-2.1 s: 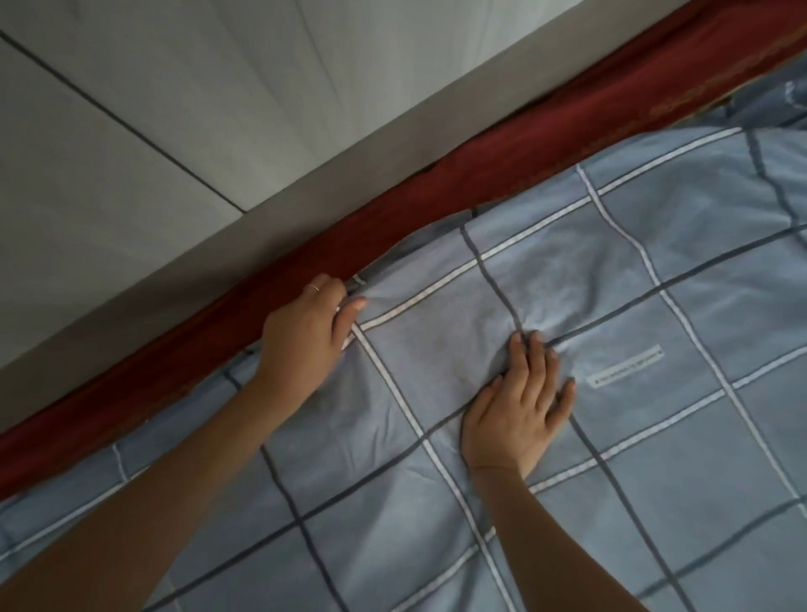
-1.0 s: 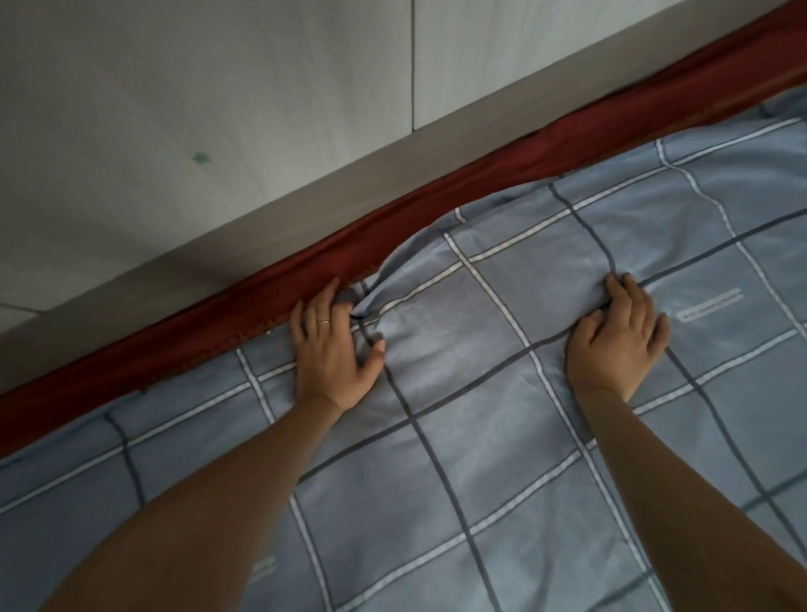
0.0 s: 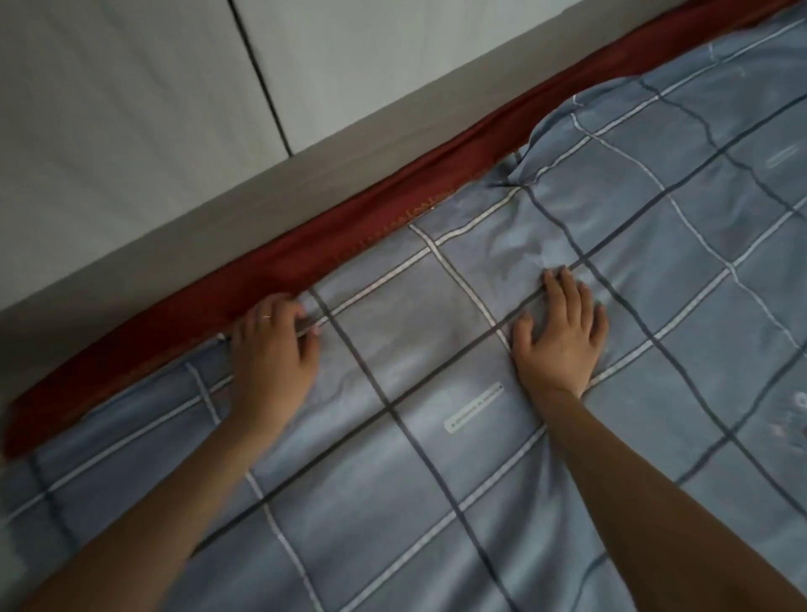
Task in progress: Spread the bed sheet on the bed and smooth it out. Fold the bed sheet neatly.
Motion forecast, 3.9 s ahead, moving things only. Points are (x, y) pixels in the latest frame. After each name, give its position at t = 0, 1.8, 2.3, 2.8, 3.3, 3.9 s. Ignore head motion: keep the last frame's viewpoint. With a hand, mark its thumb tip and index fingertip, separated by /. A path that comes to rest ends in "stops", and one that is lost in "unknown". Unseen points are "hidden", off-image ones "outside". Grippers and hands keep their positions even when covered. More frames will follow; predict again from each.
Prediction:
blue-grey grid-pattern bed sheet: (492, 416) outside outside hidden hidden hidden
left hand: (309, 329)/(300, 318) outside outside unknown

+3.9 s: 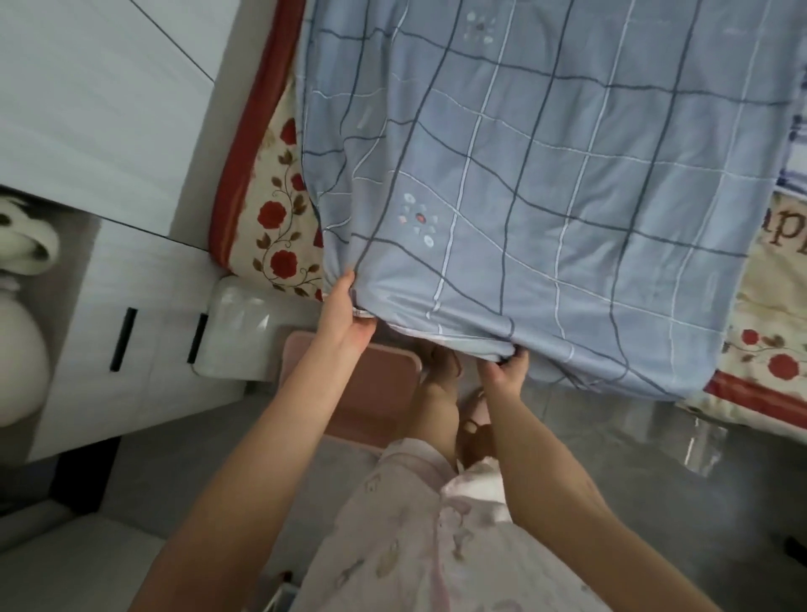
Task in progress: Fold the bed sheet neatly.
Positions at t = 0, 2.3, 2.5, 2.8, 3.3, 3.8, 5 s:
blue-grey grid-pattern bed sheet: (542, 177) hidden hidden hidden hidden (641, 330) (566, 348)

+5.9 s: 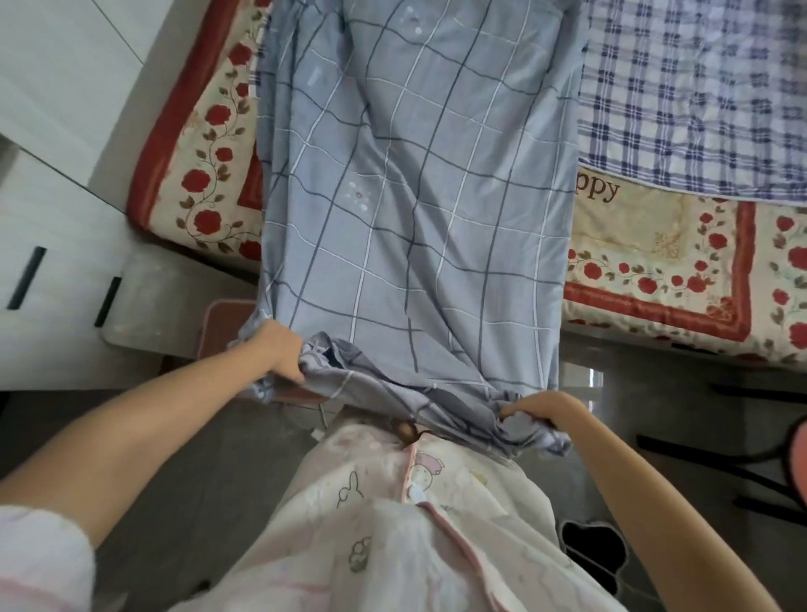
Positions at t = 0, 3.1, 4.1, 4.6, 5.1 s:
blue-grey grid-pattern bed sheet: (416, 215) outside outside (445, 142) (437, 140)

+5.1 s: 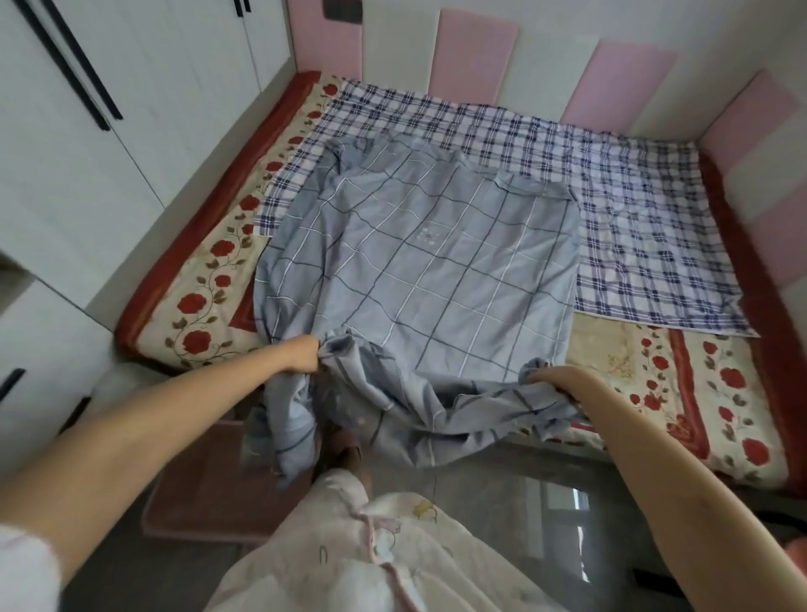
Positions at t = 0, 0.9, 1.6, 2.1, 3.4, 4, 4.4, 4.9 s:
blue-grey grid-pattern bed sheet: (422, 290) (375, 237) (318, 296) (308, 301) (294, 310) (319, 279) (319, 276) (331, 253)
left hand: (315, 368)/(308, 367) (266, 319)/(262, 318) (220, 335)/(214, 334) (250, 360)/(249, 362) (210, 392)/(212, 389) (245, 288)/(242, 289) (234, 285)/(237, 285) (267, 251)/(263, 244)
right hand: (527, 383)/(533, 390) (331, 273)/(322, 267) (258, 297)/(249, 295) (253, 313)/(250, 314) (220, 331)/(216, 322) (290, 235)/(288, 235) (273, 227)/(274, 229) (312, 206)/(297, 201)

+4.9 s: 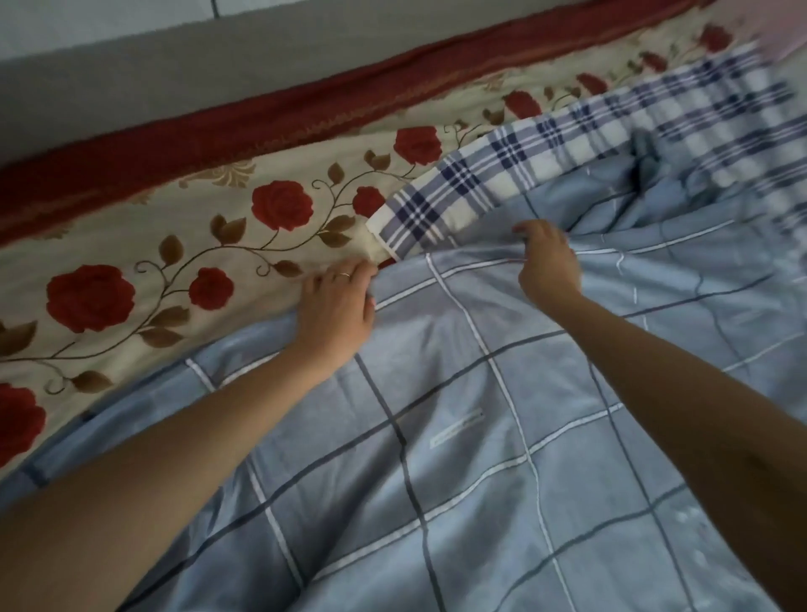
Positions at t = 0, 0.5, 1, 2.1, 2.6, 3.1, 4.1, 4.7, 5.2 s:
blue-grey grid-pattern bed sheet: (492, 416) (567, 372) (561, 338) (630, 277) (609, 286) (627, 309) (634, 265) (629, 285) (623, 291)
left hand: (369, 295)/(375, 268) (486, 236)/(477, 238) (474, 220)/(478, 215) (564, 167)/(475, 124) (572, 159)/(478, 119) (572, 164)/(483, 123) (572, 162)/(484, 120) (572, 160)/(480, 116) (569, 166)/(482, 117)
right hand: (541, 264)/(522, 225) (600, 243)/(610, 234) (588, 175)/(580, 174) (669, 113)/(682, 104) (702, 118)/(707, 112) (732, 213)/(728, 222) (709, 80)/(697, 87) (671, 174)/(671, 172) (637, 133)/(630, 131)

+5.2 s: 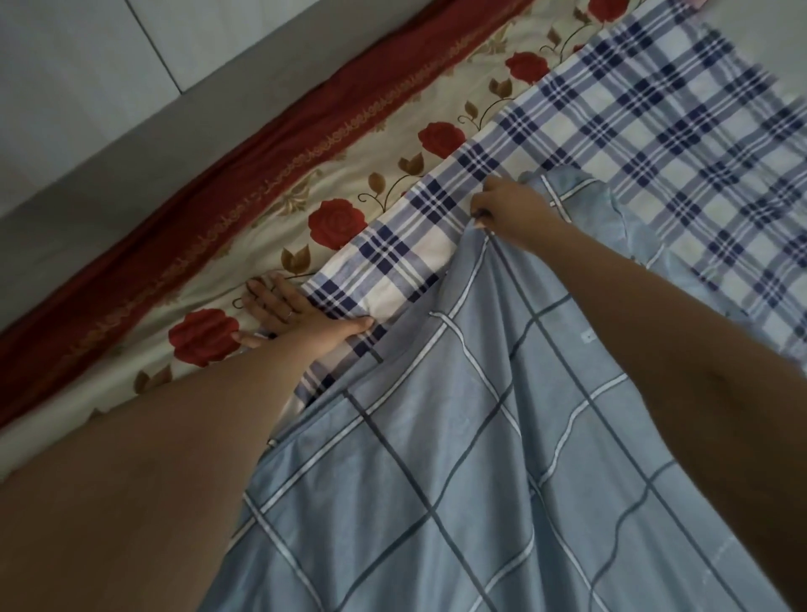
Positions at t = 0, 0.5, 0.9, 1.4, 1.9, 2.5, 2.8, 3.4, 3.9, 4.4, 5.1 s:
blue-grey grid-pattern bed sheet: (504, 429) (506, 418) (542, 536) outside outside outside outside outside outside outside outside
left hand: (387, 316)/(267, 275) (381, 317)/(264, 274) (375, 308)/(278, 269) outside outside outside outside outside outside outside outside
right hand: (486, 214)/(479, 209) (504, 214)/(500, 208) (473, 556)/(478, 563) outside outside outside outside outside outside outside outside

